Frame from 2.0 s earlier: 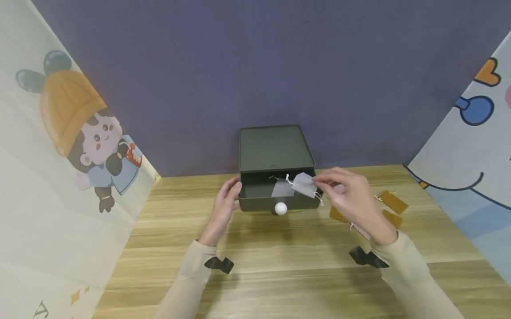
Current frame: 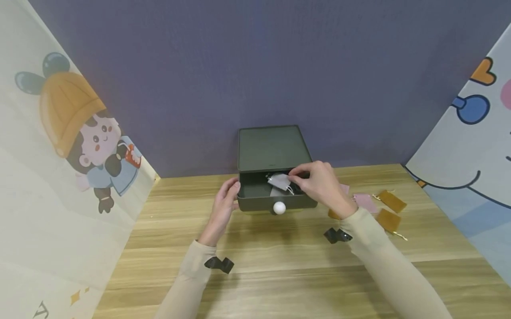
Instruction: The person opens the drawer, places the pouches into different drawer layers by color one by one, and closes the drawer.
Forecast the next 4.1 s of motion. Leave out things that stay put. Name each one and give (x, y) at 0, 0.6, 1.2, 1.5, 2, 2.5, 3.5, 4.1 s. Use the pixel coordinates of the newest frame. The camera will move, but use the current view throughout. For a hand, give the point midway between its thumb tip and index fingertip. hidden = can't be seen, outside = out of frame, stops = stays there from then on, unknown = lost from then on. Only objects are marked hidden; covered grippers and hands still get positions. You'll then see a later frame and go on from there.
right hand: (291, 177) (294, 177) (298, 176) (302, 179) (308, 187) (301, 203) (281, 213) (282, 210)

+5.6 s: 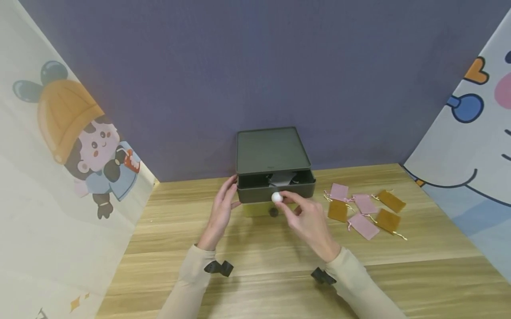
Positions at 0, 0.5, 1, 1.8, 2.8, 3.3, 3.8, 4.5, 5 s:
right hand: (280, 202) (280, 200) (280, 197) (279, 193) (278, 188) (278, 186) (277, 186) (279, 194) (277, 202)

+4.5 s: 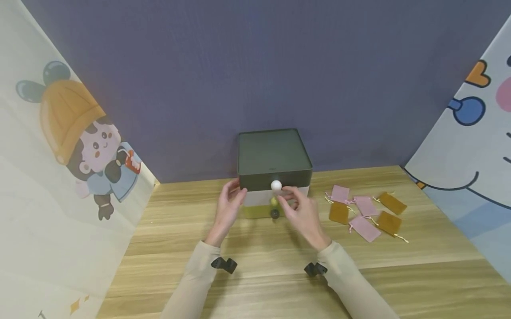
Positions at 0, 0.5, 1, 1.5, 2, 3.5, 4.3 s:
right hand: (281, 195) (279, 204) (278, 203) (278, 205) (278, 205) (280, 214) (280, 221)

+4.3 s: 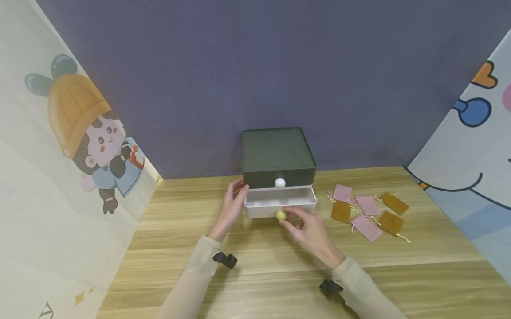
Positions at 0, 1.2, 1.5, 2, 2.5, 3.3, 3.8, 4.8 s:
right hand: (283, 219) (286, 229) (286, 231) (286, 235) (289, 234) (317, 211) (327, 204) (340, 205)

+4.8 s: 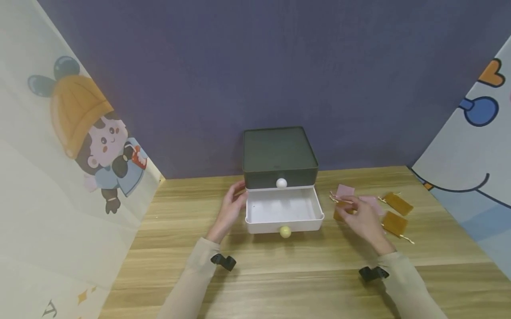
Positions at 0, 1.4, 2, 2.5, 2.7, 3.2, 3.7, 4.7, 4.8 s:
mustard orange drawstring pouch: (341, 212) (341, 210) (337, 211) (338, 209) (339, 208) (341, 203) (341, 202) (329, 203) (326, 203)
right hand: (342, 205) (344, 219) (340, 218) (346, 212) (346, 210) (348, 204) (349, 204) (342, 207) (340, 208)

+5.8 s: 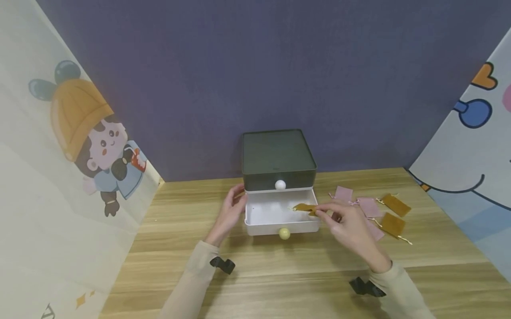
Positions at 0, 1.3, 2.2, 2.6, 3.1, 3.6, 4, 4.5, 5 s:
mustard orange drawstring pouch: (306, 208) (297, 205) stops
right hand: (319, 214) (306, 210) (303, 207) (303, 208) (310, 204) (320, 203) (332, 205) (343, 208) (355, 214)

